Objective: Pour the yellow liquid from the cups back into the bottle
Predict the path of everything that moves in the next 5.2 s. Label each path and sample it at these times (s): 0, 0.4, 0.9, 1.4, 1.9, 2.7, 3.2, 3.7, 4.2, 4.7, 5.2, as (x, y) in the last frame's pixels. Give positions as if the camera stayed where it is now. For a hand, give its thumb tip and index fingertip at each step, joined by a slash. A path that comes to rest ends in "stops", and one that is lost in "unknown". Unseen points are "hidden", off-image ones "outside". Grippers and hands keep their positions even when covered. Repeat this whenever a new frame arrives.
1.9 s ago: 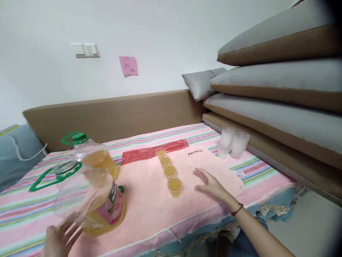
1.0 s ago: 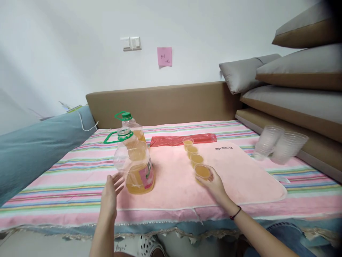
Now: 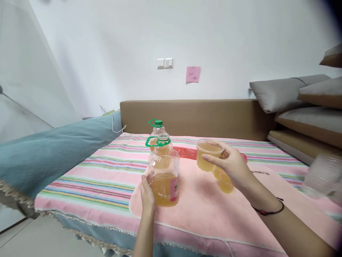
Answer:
clear plastic cup: (208, 155) (184, 138) (179, 139) (180, 137) (180, 134) (180, 130) (179, 128) (178, 126) (176, 126) (167, 127) (166, 129)
left hand: (143, 173)/(154, 171) (153, 177)/(153, 167) unknown
right hand: (201, 155)/(202, 143) (177, 137)/(179, 128) (171, 139)/(172, 129) (172, 140)/(172, 129) (171, 139)/(171, 129) (170, 138)/(169, 128) (170, 138)/(168, 128) (170, 138)/(167, 128) (169, 138)/(166, 127) (167, 138)/(155, 128) (162, 131)/(152, 138)

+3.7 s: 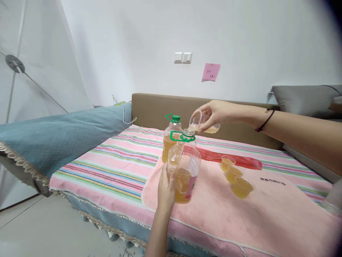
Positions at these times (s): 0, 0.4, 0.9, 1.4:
clear plastic cup: (204, 121) (202, 120) (193, 121) (195, 122)
right hand: (197, 132)/(191, 122) (196, 132)/(190, 121) (193, 132)/(181, 120) (192, 123)/(179, 130)

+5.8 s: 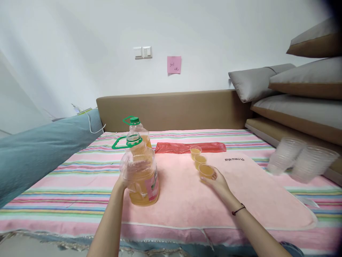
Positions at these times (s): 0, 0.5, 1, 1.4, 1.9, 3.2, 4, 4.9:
clear plastic cup: (206, 173) (207, 173) (201, 174) (179, 153) (154, 141) (148, 138) (148, 133) (147, 130)
right hand: (200, 177)/(206, 166) (201, 175)/(206, 166) (195, 177)/(199, 163) (174, 155)/(179, 141) (147, 142)/(152, 127) (140, 142)/(143, 126) (139, 141)/(140, 126) (139, 139)/(138, 125)

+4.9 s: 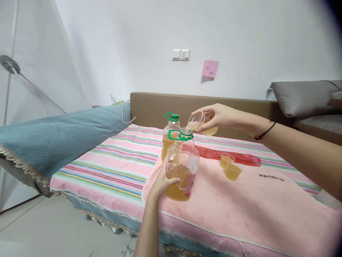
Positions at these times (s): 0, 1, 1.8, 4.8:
clear plastic cup: (203, 123) (201, 120) (189, 119) outside
right hand: (197, 130)/(190, 117) (194, 129)/(187, 119) (190, 130)/(177, 122) outside

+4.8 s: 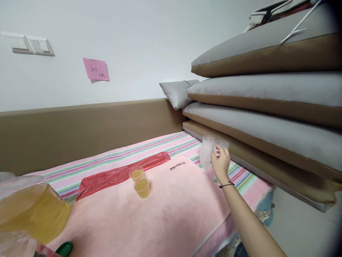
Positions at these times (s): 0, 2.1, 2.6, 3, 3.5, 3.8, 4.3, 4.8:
clear plastic cup: (143, 188) (143, 188) (143, 188) (143, 188) (146, 191) (148, 190) (146, 193) (124, 201)
right hand: (212, 152)/(214, 145) (208, 151)/(205, 151) (203, 155)/(202, 157) (192, 155)/(190, 155) (144, 204)/(146, 185) (136, 202)/(145, 183) (133, 202)/(143, 184) (98, 222)/(113, 192)

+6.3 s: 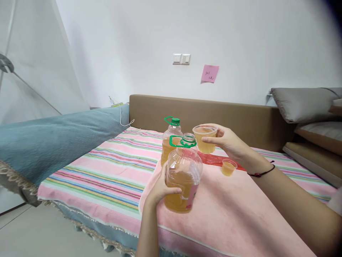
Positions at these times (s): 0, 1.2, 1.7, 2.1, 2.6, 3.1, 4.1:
clear plastic cup: (205, 139) (207, 135) (208, 131) (208, 130) (207, 127) (206, 126) (200, 124)
right hand: (199, 139)/(198, 128) (201, 139)/(197, 128) (200, 138)/(195, 127) (201, 137)/(195, 126) (201, 137)/(193, 125) (201, 138)/(191, 125) (198, 136)/(188, 124)

